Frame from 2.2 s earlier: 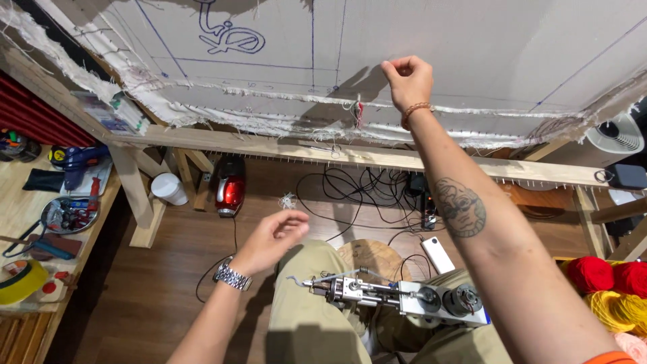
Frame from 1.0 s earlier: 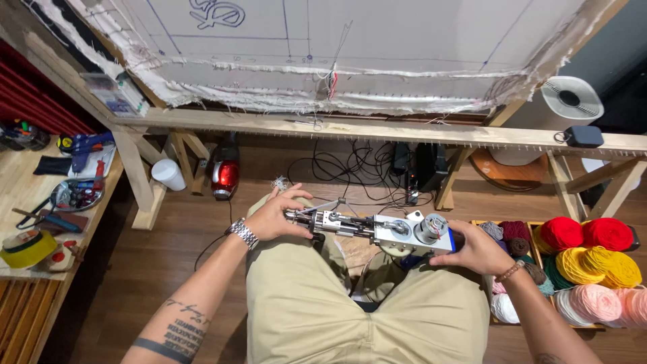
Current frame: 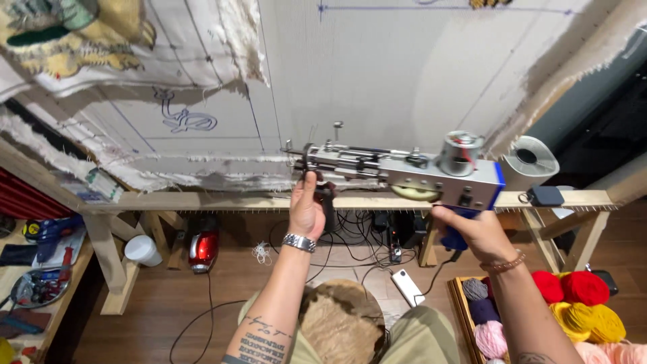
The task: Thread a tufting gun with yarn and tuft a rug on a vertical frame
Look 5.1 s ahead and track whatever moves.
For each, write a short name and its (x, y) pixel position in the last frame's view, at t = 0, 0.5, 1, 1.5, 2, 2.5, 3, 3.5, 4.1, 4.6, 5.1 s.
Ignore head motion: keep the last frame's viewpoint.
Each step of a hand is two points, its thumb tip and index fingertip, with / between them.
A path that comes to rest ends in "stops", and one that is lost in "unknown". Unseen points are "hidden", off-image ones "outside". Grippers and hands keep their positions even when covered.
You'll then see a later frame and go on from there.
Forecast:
silver and blue tufting gun: (404, 174) (440, 151) (374, 203) (365, 330) (367, 346) (373, 347) (396, 330) stops
grey-blue yarn: outside outside outside outside outside outside (419, 333) (359, 323) (423, 264) (435, 235) (378, 201)
left hand: (310, 173)/(317, 175) (379, 144)/(379, 148) (320, 210)/(329, 218) (315, 312)/(321, 319) (337, 352)/(328, 337) (326, 357)/outside (411, 273)/(404, 282) (394, 278)/(388, 281) (434, 248)/(430, 246) (463, 211)/(461, 225) (413, 141)/(412, 147)
right hand: (434, 214)/(441, 222) (476, 167)/(472, 172) (436, 219)/(435, 195) outside/(420, 340) outside/(432, 349) outside/(441, 342) (455, 287)/(453, 288) (394, 297)/(386, 284) (477, 223)/(472, 223) (486, 219)/(488, 206) (462, 295)/(460, 305)

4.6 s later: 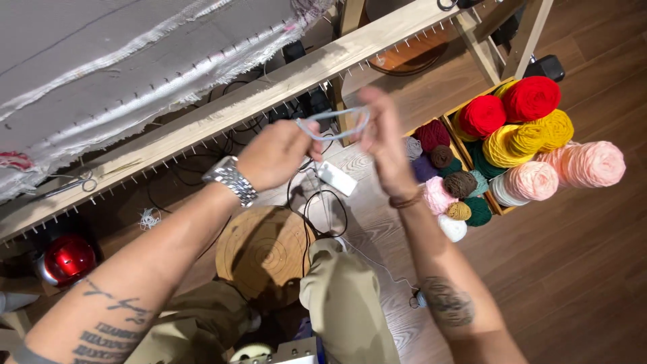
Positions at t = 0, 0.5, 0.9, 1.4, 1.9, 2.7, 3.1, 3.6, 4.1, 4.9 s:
grey-blue yarn: (334, 123) (239, 104) (276, 137) (285, 170) (308, 196) (322, 232) (314, 219) (307, 189) (332, 158) (341, 69)
left hand: (312, 127)/(322, 154) outside/(68, 15) (164, 93)/(186, 109) (259, 153)/(260, 154) (292, 185)/(296, 187) (311, 233)/(316, 230) (304, 216)/(305, 210) (274, 182)/(280, 182) (337, 111)/(347, 106) unknown
right hand: (359, 133)/(361, 88) (385, 200)/(386, 212) (388, 140)/(382, 146) (329, 186)/(332, 191) (295, 201)/(292, 158) (317, 227)/(310, 228) (309, 208)/(296, 199) (323, 185)/(325, 183) (298, 246)/(297, 264) (322, 208)/(333, 222)

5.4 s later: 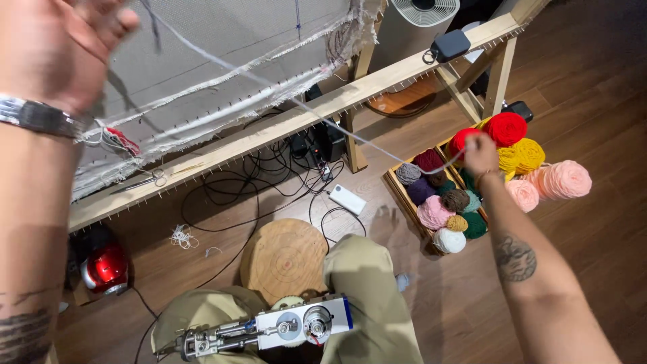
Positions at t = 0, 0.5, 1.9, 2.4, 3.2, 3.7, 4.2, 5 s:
wire threader with red and white tassel: (113, 135) (113, 135) (125, 127) (138, 182) (163, 290) (202, 253) (151, 319) (228, 295)
grey-blue yarn: (303, 106) (385, 82) (171, 178) (127, 199) (101, 333) outside outside outside
left hand: outside (221, 111)/(232, 123) (49, 87)/(26, 91) (43, 124)/(46, 131) (90, 352)/(118, 338) outside/(129, 352) outside outside
right hand: (469, 138)/(466, 137) outside (171, 175)/(173, 169) (136, 190)/(131, 179) (106, 327)/(95, 317) outside outside outside

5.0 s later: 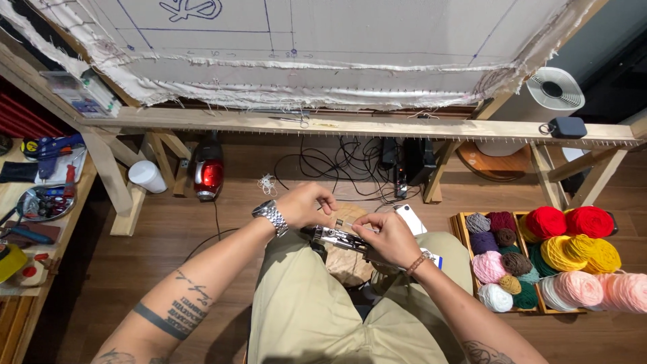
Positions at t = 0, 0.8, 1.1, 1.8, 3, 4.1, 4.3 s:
wire threader with red and white tassel: (332, 215) (335, 220) (334, 219) (283, 225) (289, 222) (311, 211) (313, 209)
grey-blue yarn: (349, 225) (341, 223) (339, 221) (328, 187) (299, 222) (319, 210) (320, 210)
left hand: (332, 228)/(335, 213) (333, 234)/(338, 223) (331, 221)/(334, 220) (281, 231)/(288, 215) (292, 231)/(295, 207) (314, 216)/(318, 205) (315, 216)/(320, 207)
right hand: (355, 231)/(353, 228) (342, 230)/(339, 216) (334, 231)/(333, 216) (321, 169)/(328, 160) (303, 223)/(306, 225) (325, 216)/(319, 209) (324, 211)/(316, 205)

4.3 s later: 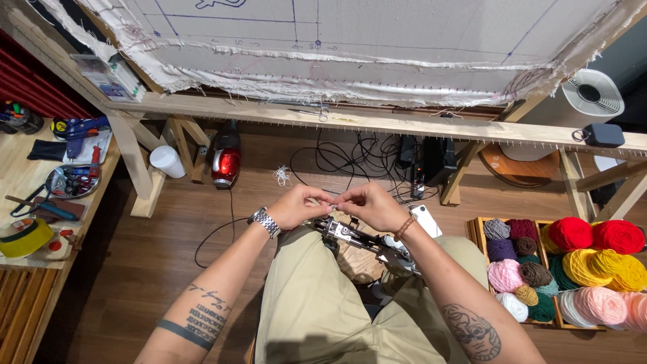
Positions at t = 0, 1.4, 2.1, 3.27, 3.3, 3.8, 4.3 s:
silver and blue tufting gun: (370, 244) (396, 253) (394, 251) (379, 231) (379, 231) (379, 231) (385, 247)
wire threader with red and white tassel: (328, 205) (294, 223) (276, 225) (362, 130) (369, 113) (390, 66) (396, 64)
grey-blue yarn: (335, 206) (306, 220) (293, 220) hidden hidden hidden hidden
left hand: (329, 212)/(335, 203) (302, 228)/(301, 223) (267, 225)/(269, 223) (342, 99)/(343, 100) (341, 101)/(341, 102) (326, 148)/(331, 144) (319, 243)/(324, 220)
right hand: (339, 208)/(331, 201) (319, 220)/(319, 215) (320, 220)/(315, 209) (396, 39)/(398, 38) (406, 29)/(408, 28) (422, 13)/(438, 14) (453, 253)/(435, 239)

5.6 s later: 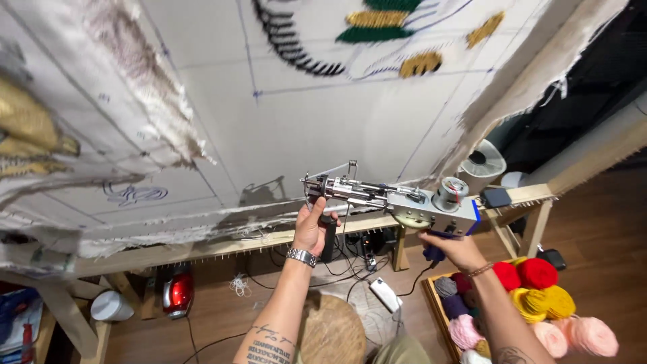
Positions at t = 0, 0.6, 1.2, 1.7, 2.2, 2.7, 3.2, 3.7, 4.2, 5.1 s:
silver and blue tufting gun: (399, 205) (534, 121) outside outside outside outside outside outside outside outside
grey-blue yarn: (339, 170) hidden hidden hidden hidden (596, 156) (508, 160) hidden outside outside
left hand: (323, 200)/(322, 201) (458, 150)/(434, 140) (573, 106)/(607, 91) (638, 70)/(646, 96) (628, 43)/(639, 51) outside outside (600, 55)/(610, 58) (646, 53)/outside outside
right hand: (433, 246)/(438, 246) (601, 162)/(615, 161) outside outside outside outside/(644, 223) outside outside outside outside

